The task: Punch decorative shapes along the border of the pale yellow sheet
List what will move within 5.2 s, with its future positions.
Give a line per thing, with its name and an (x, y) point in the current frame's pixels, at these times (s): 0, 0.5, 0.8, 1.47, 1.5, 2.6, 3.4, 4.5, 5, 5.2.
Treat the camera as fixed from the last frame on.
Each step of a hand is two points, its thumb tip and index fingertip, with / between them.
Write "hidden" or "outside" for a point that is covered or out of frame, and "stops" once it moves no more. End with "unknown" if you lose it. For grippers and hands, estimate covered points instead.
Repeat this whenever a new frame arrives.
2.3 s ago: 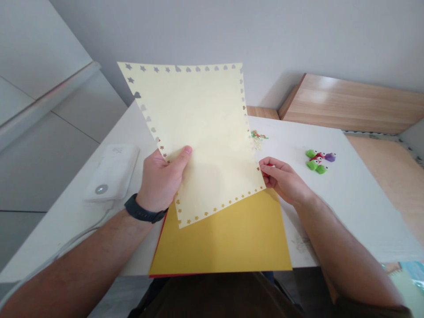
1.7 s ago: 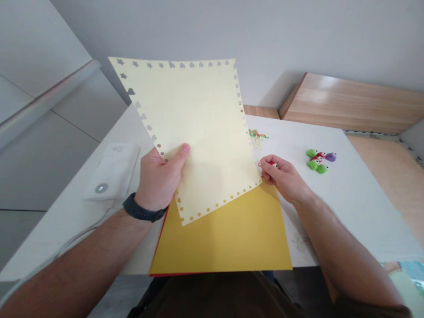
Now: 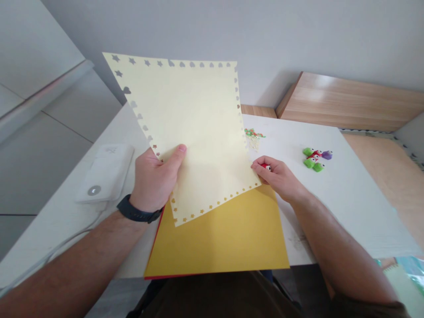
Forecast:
pale yellow sheet with punched border: (195, 134) (193, 133) (191, 132) (192, 132) (192, 132) (192, 131) (193, 130) (195, 127) (199, 127) (199, 125)
small red craft punch: (267, 167) (262, 166) (258, 166) (258, 166) (257, 166) (257, 167) (254, 169) (251, 174) stops
right hand: (253, 165)/(254, 171) (261, 163)/(254, 160) (260, 162)/(256, 159) (259, 162)/(255, 162) (259, 162)/(255, 161) (258, 164)/(253, 163) (255, 168)/(251, 164) (249, 178)/(248, 169) (247, 183)/(248, 172) (246, 183)/(248, 174)

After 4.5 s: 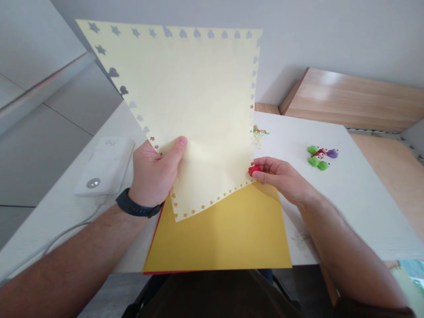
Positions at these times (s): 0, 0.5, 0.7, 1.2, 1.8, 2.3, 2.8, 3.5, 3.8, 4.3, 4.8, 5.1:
left hand: (190, 140)/(186, 137) (190, 141)/(187, 134) (190, 141)/(189, 136) (190, 140)/(187, 140) (191, 140)/(186, 145) (189, 140)/(187, 138) (190, 142)/(187, 137) (189, 141)/(183, 132) stops
right hand: (252, 174)/(251, 165) (249, 180)/(251, 169) (249, 179)/(251, 171) (249, 179)/(250, 172) (249, 177)/(252, 172) (248, 178)/(251, 173) (248, 177)/(251, 173) (256, 170)/(253, 165) (258, 167)/(255, 163) stops

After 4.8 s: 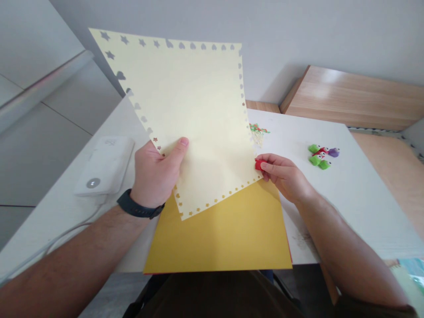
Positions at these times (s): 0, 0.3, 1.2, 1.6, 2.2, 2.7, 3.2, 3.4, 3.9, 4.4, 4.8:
small red craft punch: (260, 164) (260, 165) (261, 163) (260, 164) (260, 163) (263, 162) (265, 159) (265, 159) (269, 150) stops
right hand: (260, 164)/(257, 161) (260, 164)/(258, 161) (261, 161)/(258, 161) (261, 161)/(256, 162) (261, 161)/(257, 161) (265, 159)/(261, 159) (268, 158)/(263, 155) (268, 158)/(263, 155) (265, 155)/(267, 144) (266, 156)/(266, 145) (271, 149)/(270, 143)

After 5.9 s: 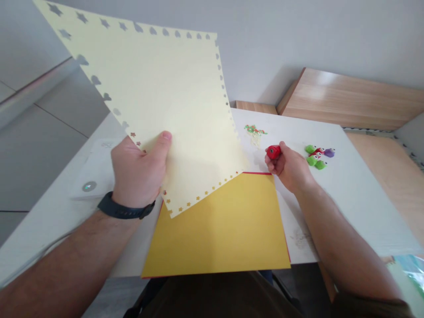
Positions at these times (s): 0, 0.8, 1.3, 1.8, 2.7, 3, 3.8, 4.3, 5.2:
pale yellow sheet with punched border: (171, 115) (150, 101) (154, 103) (152, 101) (152, 102) (153, 103) (160, 106) stops
small red craft punch: (273, 152) (273, 153) (274, 155) (277, 152) (282, 151) (282, 151) (276, 151) (282, 153) (269, 153)
left hand: (171, 137)/(162, 123) (162, 132)/(153, 117) (164, 133)/(156, 121) (163, 131)/(156, 121) (162, 132)/(155, 119) (164, 133)/(156, 120) (168, 134)/(159, 121) stops
right hand: (281, 140)/(270, 153) (284, 138)/(270, 155) (284, 139)/(268, 156) (286, 138)/(273, 152) (291, 136)/(278, 152) (292, 135)/(278, 152) (284, 138)/(275, 154) (283, 142)/(273, 149) (267, 155)/(268, 148)

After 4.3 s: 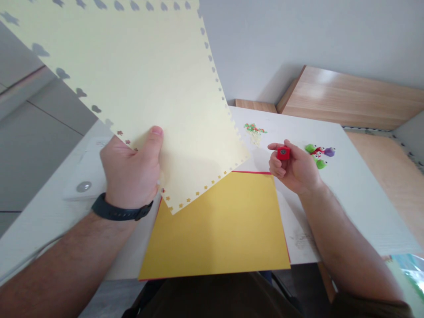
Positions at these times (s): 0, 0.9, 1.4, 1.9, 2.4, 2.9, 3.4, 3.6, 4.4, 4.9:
pale yellow sheet with punched border: (157, 104) (158, 104) (157, 104) (157, 105) (156, 105) (153, 102) (149, 99) (151, 101) (153, 102) (154, 104)
small red craft punch: (283, 153) (269, 153) (266, 156) (277, 146) (275, 151) (263, 176) (263, 186) (251, 214) (256, 190) (255, 196)
stack of golden yellow and red paper: (216, 221) (216, 221) (216, 221) (216, 221) (216, 221) (216, 221) (213, 234) (211, 237) (220, 230) (217, 236)
right hand: (284, 141)/(274, 148) (267, 155)/(268, 147) (263, 160)/(263, 148) (272, 151)/(276, 138) (271, 156)/(270, 146) (263, 182)/(251, 176) (263, 196)/(249, 191) (258, 222)/(238, 218) (258, 201)/(240, 186) (258, 206)/(237, 193)

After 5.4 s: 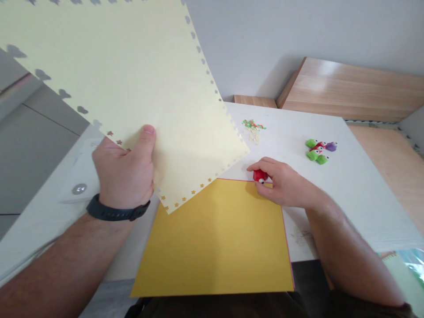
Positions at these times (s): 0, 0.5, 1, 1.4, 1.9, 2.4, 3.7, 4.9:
pale yellow sheet with punched border: (146, 100) (144, 98) (140, 97) (164, 109) (177, 120) (178, 118) (178, 115) (180, 108)
small red craft punch: (260, 176) (266, 157) (264, 155) (264, 153) (262, 154) (258, 161) (254, 165) (252, 169)
left hand: (158, 131)/(151, 120) (156, 131)/(147, 117) (157, 127)/(148, 117) (168, 134)/(160, 124) (175, 137)/(168, 128) (175, 136)/(167, 126) (175, 137)/(168, 128) (177, 136)/(170, 129)
right hand: (260, 183)/(248, 173) (259, 159)/(260, 153) (265, 151)/(263, 149) (265, 153)/(263, 146) (264, 156)/(261, 148) (259, 161)/(256, 154) (254, 168)/(250, 159) (252, 175)/(250, 165)

